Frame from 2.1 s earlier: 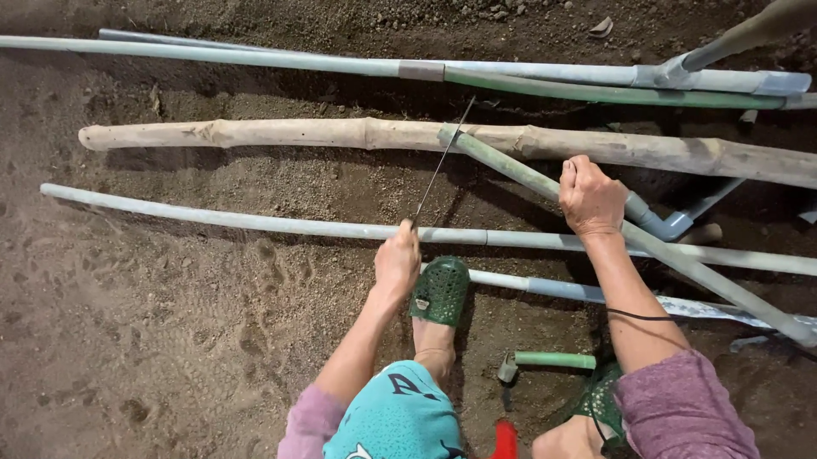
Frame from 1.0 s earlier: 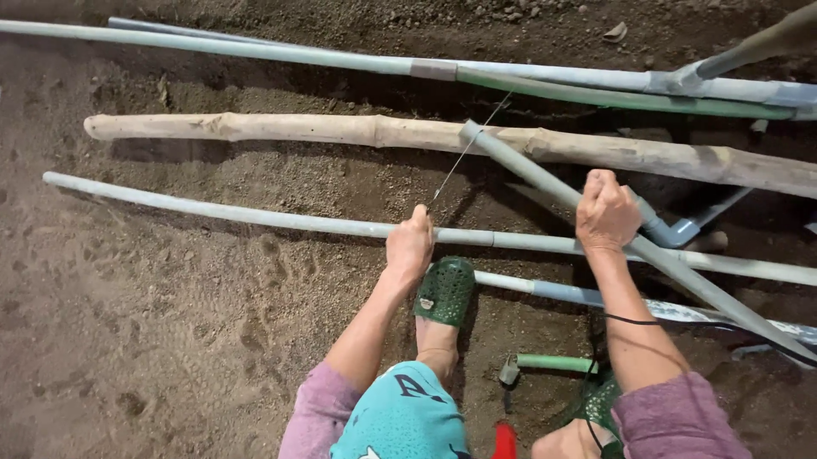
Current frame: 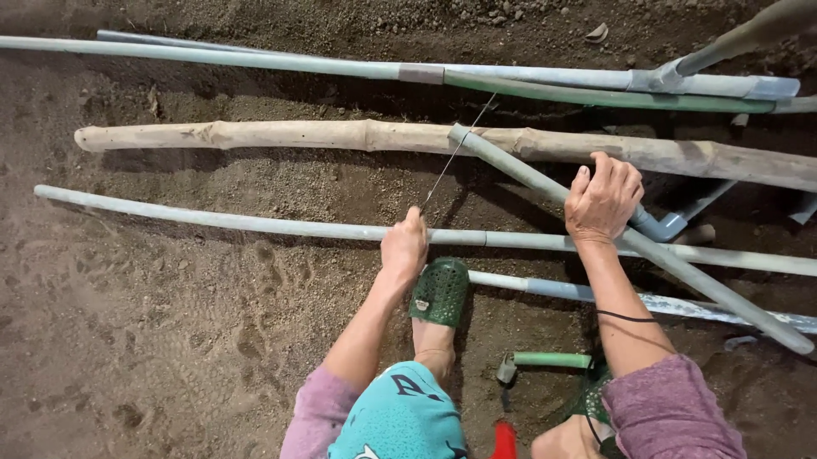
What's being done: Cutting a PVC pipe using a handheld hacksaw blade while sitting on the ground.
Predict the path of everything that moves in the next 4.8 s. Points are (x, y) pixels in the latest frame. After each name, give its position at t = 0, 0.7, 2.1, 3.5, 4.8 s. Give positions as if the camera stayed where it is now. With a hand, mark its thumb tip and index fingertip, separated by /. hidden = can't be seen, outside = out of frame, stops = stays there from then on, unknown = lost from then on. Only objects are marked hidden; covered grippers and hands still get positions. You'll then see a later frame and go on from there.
thin hacksaw blade: (457, 150) (441, 175) (454, 153) (451, 156) (448, 160)
left hand: (423, 223)/(419, 225) (413, 242)/(410, 248) (424, 225)/(421, 226) (417, 227)/(413, 228) (416, 236)/(413, 234)

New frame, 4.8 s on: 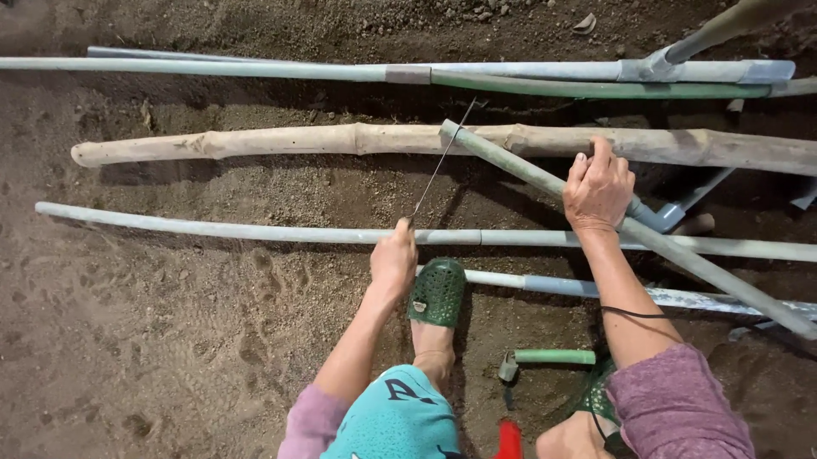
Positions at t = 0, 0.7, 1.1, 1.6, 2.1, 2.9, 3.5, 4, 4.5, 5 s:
thin hacksaw blade: (443, 158) (430, 180) (433, 179) (437, 172) (437, 171) (449, 149) stops
left hand: (413, 235)/(410, 233) (402, 247)/(399, 246) (406, 247)/(401, 250) (409, 240)/(406, 241) (409, 240)/(406, 239) (415, 222)/(413, 221) stops

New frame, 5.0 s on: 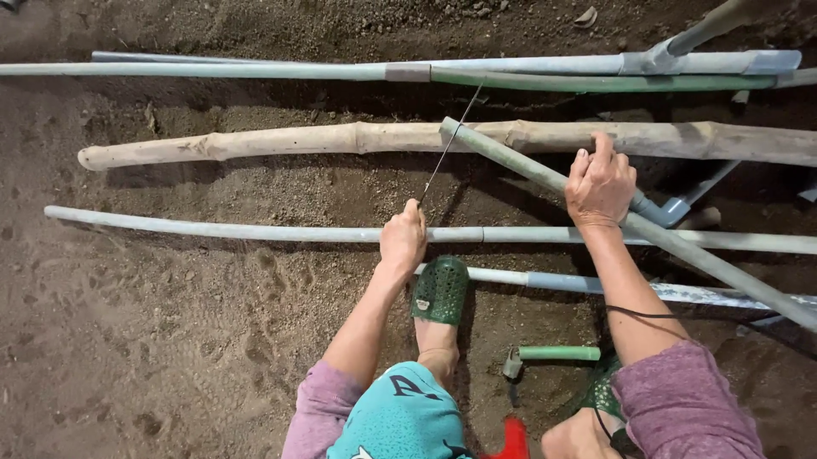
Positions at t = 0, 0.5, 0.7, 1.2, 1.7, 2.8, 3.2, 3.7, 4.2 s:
thin hacksaw blade: (451, 143) (450, 145) (442, 163) (443, 157) (446, 149) (449, 146) stops
left hand: (419, 216)/(417, 216) (421, 218)/(418, 217) (412, 237)/(411, 235) (413, 231)/(411, 232) (417, 225)/(414, 224) (419, 223)/(417, 223) (422, 214)/(419, 215) stops

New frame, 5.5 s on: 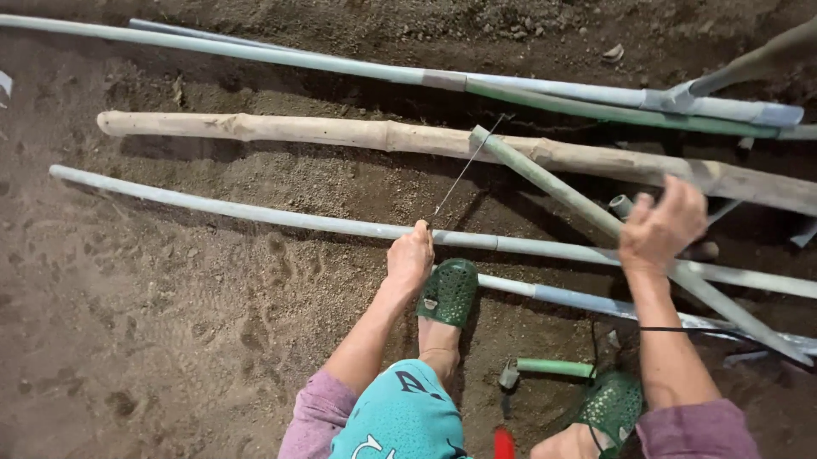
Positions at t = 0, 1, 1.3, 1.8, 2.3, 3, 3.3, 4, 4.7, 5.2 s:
thin hacksaw blade: (465, 170) (459, 169) (459, 170) (464, 159) (464, 159) (464, 160) (460, 160) (463, 157) (447, 182) (449, 176)
left hand: (427, 230)/(421, 239) (424, 234)/(420, 239) (426, 233)/(422, 238) (425, 226)/(421, 230) (428, 224)/(424, 226) (431, 225)/(426, 229) (423, 228)/(419, 231) (428, 226)/(424, 228) (415, 247)/(410, 251) (417, 243)/(412, 250)
right hand: (642, 197)/(661, 179) (512, 177)/(538, 141) (508, 175)/(530, 136) (513, 170)/(530, 137) (512, 170)/(530, 140) (513, 169)/(532, 139) (512, 169)/(532, 139) (517, 164)/(536, 135) stops

